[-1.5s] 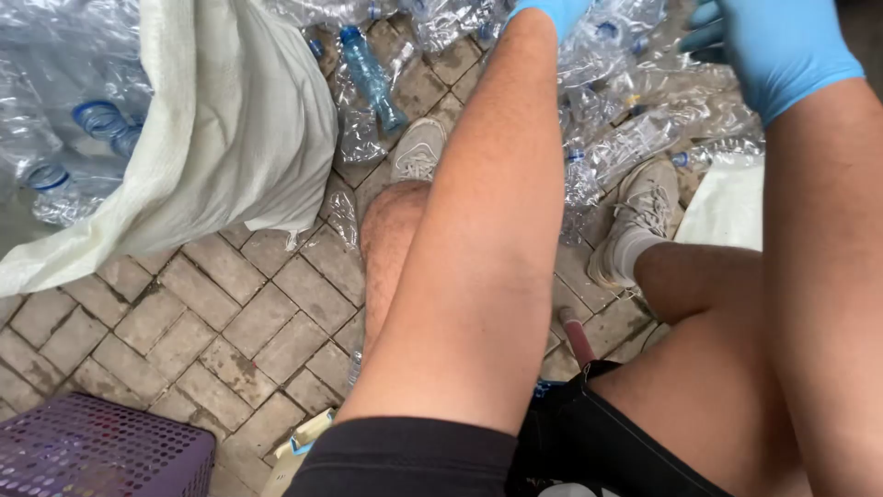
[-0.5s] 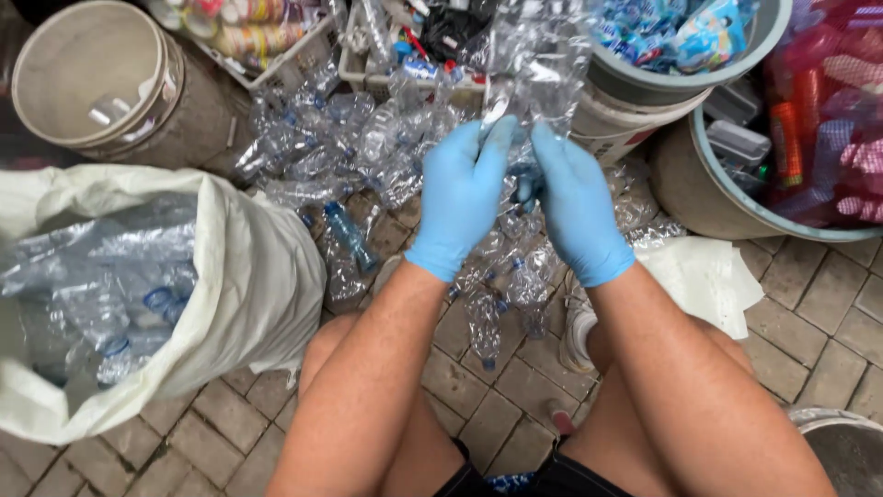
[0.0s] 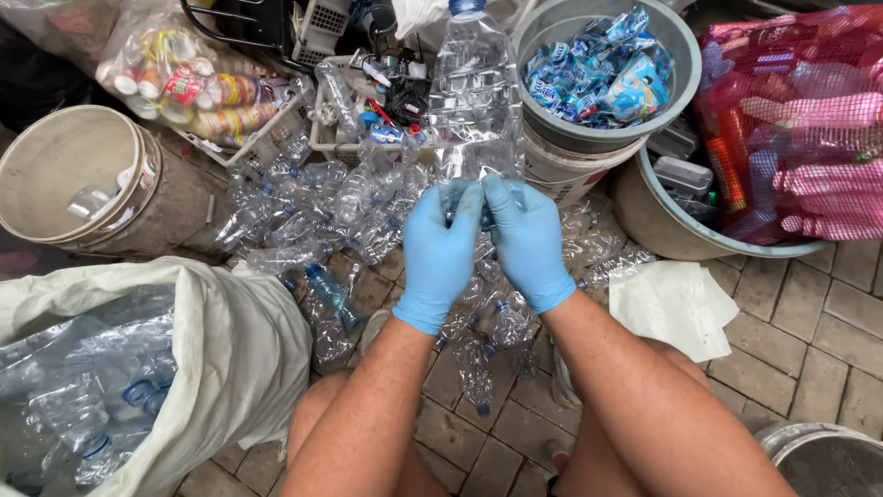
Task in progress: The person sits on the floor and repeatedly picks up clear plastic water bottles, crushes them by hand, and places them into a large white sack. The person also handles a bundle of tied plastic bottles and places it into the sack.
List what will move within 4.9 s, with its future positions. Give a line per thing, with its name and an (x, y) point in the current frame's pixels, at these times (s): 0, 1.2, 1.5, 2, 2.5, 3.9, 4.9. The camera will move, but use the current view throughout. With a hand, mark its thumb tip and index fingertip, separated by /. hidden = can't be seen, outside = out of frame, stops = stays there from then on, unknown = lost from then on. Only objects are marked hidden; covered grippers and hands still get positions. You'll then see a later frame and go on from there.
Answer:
clear plastic bottle with blue neck ring: (476, 104) (481, 117) (474, 134) (463, 130) (511, 148) (430, 214) (430, 208)
left hand: (476, 188)/(478, 189) (478, 212)/(488, 216) (488, 213)/(477, 232) (484, 206)/(492, 199) (509, 233)/(516, 226) (416, 155)/(416, 166) (399, 150)/(433, 175)
right hand: (485, 171)/(481, 196) (505, 204)/(500, 229) (496, 210)/(505, 236) (544, 194)/(505, 226) (504, 263)/(482, 251) (454, 273)/(470, 270) (447, 280)/(457, 278)

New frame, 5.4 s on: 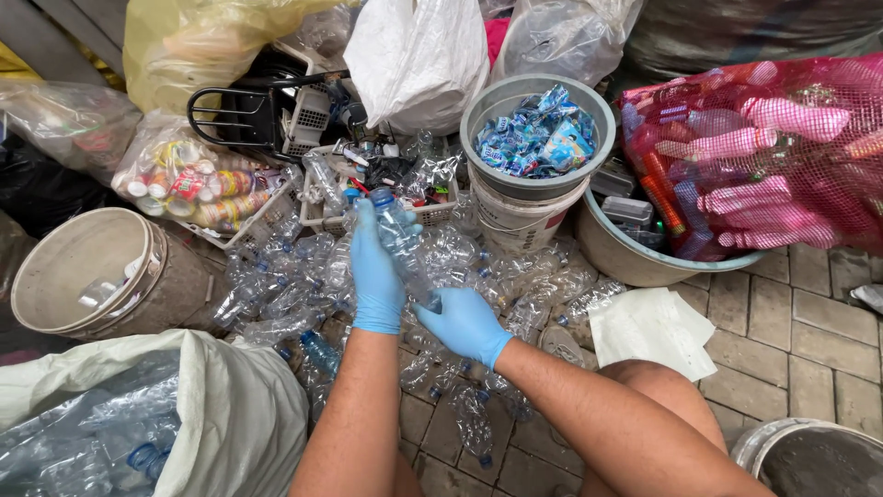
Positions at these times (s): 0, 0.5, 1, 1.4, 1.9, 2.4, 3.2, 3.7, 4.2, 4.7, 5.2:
clear plastic bottle with blue neck ring: (406, 251) (413, 262) (416, 261) (442, 281) (432, 257) (465, 280) (439, 258) (417, 248) (423, 246) (482, 266) (472, 267)
left hand: (359, 205)/(391, 209) (393, 204)/(407, 232) (387, 197)/(414, 227) (438, 218)/(452, 264) (447, 238)/(419, 207) (485, 286)/(482, 266) (441, 232)/(424, 214) (391, 207)/(381, 188) (410, 211)/(420, 197) (497, 273)/(501, 231) (491, 257)/(480, 218)
right hand: (420, 313)/(430, 317) (432, 313)/(439, 307) (430, 319)/(433, 304) (439, 346)/(444, 334) (445, 319)/(449, 303) (450, 337)/(462, 332) (440, 309)/(470, 299) (436, 280)/(444, 309) (437, 287)/(442, 309) (472, 262)/(461, 274) (460, 286)/(458, 277)

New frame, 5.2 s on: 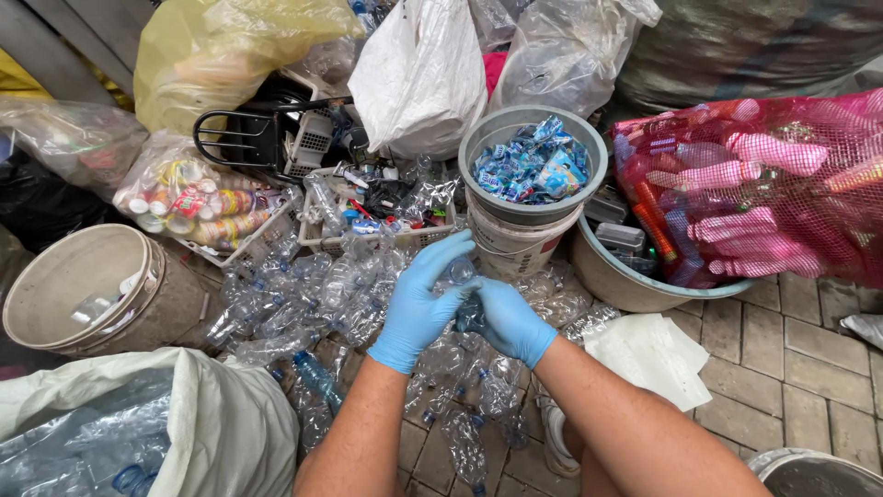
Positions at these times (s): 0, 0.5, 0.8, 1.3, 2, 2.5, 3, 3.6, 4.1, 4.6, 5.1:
clear plastic bottle with blue neck ring: (464, 287) (476, 294) (484, 287) (461, 270) (469, 269) (436, 269) (439, 274) (447, 274) (447, 257) (457, 259) (480, 264)
left hand: (482, 277)/(472, 239) (502, 301)/(498, 255) (509, 308)/(489, 235) (462, 246)/(465, 234) (483, 261)/(474, 261) (438, 257)/(442, 266) (433, 252)/(438, 253) (435, 250)/(439, 248) (446, 259)/(447, 247) (452, 262)/(459, 244) (481, 261)/(478, 259)
right hand: (453, 306)/(451, 297) (479, 260)/(466, 277) (484, 250)/(458, 270) (438, 303)/(440, 253) (491, 238)/(469, 262) (452, 255)/(439, 268) (442, 250)/(430, 249) (452, 266)/(451, 290) (459, 259)/(446, 270) (464, 244)/(448, 263) (489, 241)/(491, 253)

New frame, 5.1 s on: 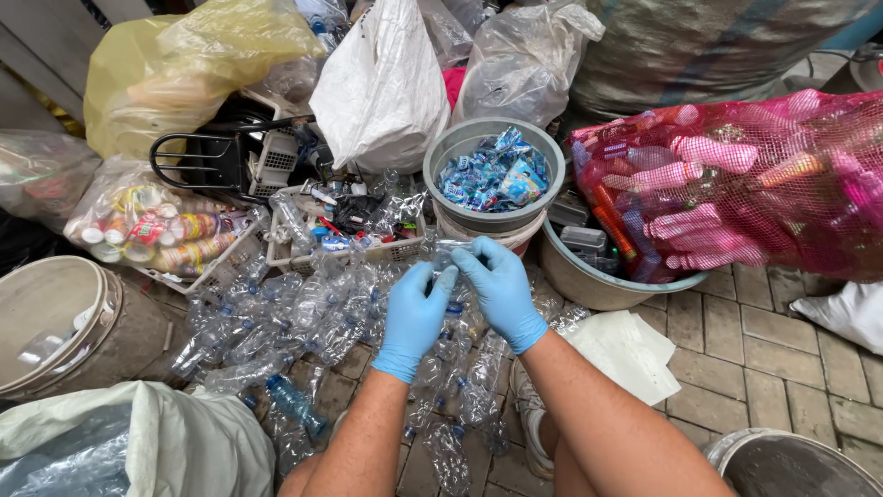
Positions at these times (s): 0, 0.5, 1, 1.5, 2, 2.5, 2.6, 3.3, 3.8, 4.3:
clear plastic bottle with blue neck ring: (450, 273) (455, 298) (446, 290) (449, 292) (446, 284) (419, 251) (370, 240) hidden hidden hidden
left hand: (450, 271)/(448, 269) (458, 293)/(444, 313) (451, 276)/(446, 286) (452, 275)/(452, 279) (454, 285)/(452, 285) (435, 257)/(432, 260) (387, 242)/(382, 243) outside outside outside
right hand: (457, 251)/(461, 262) (461, 259)/(453, 273) (450, 256)/(448, 280) (452, 256)/(459, 285) (449, 251)/(468, 282) (480, 236)/(466, 243) (473, 237)/(460, 248) (362, 363)/(381, 364) (385, 373)/(406, 371) (436, 350)/(446, 353)

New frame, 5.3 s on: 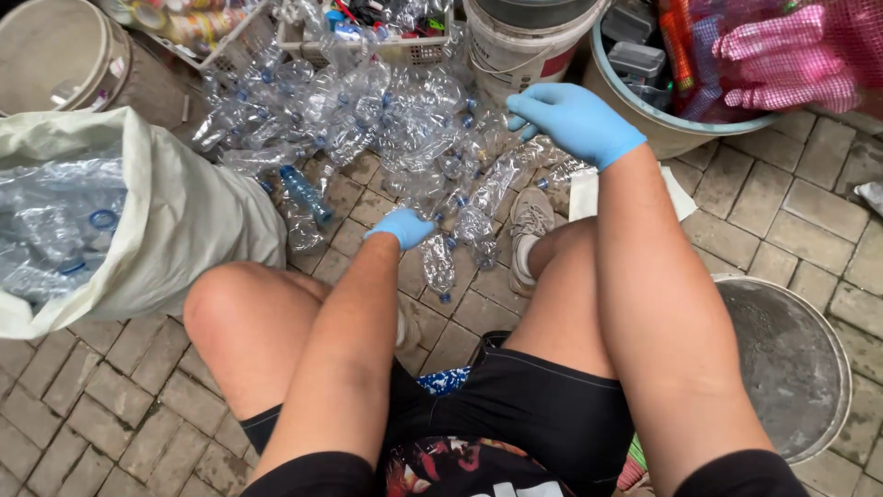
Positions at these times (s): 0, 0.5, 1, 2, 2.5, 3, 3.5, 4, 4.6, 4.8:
clear plastic bottle with blue neck ring: (437, 265) (429, 264) (435, 264) (415, 131) outside outside outside outside outside outside
left hand: (438, 223)/(420, 218) (431, 270)/(419, 276) (428, 280)/(426, 285) (399, 134)/(402, 117) outside/(386, 3) (372, 4)/(390, 20) (396, 17)/(407, 45) (377, 23)/(385, 68) (393, 46)/(398, 78) (385, 43)/(396, 57)
right hand: (508, 101)/(511, 123) (472, 60)/(478, 65) (476, 67)/(483, 71) (435, 69)/(433, 126) (421, 16)/outside (392, 8)/(394, 40) (409, 25)/(420, 63) (404, 46)/(427, 73) (407, 45)/(423, 76) (406, 38)/(419, 76)

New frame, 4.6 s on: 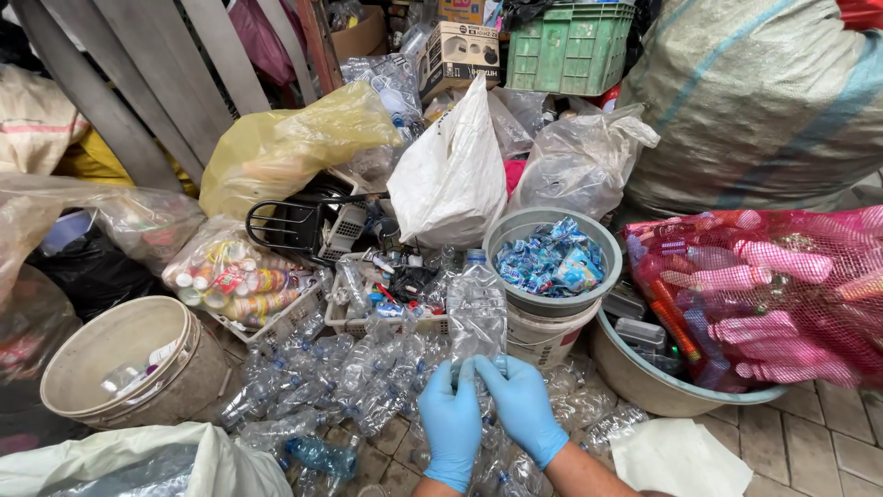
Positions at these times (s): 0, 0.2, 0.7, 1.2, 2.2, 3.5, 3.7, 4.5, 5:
clear plastic bottle with blue neck ring: (476, 315) (472, 315) (455, 319) (435, 360) (436, 371) (435, 369) (458, 379) (449, 365) (453, 376)
left hand: (468, 362)/(472, 388) (460, 360)/(469, 369) (467, 359)/(474, 375) (421, 336)/(453, 319) (414, 325)/(441, 321) (418, 307)/(427, 311) (460, 334)/(464, 326) (418, 303)/(419, 326) (424, 311)/(448, 311)
right hand: (477, 359)/(494, 386) (479, 357)/(492, 388) (475, 360)/(490, 393) (457, 378)/(471, 407) (450, 394)/(474, 429) (446, 405)/(462, 424) (466, 376)/(466, 377) (485, 362)/(460, 402) (476, 400)/(456, 429)

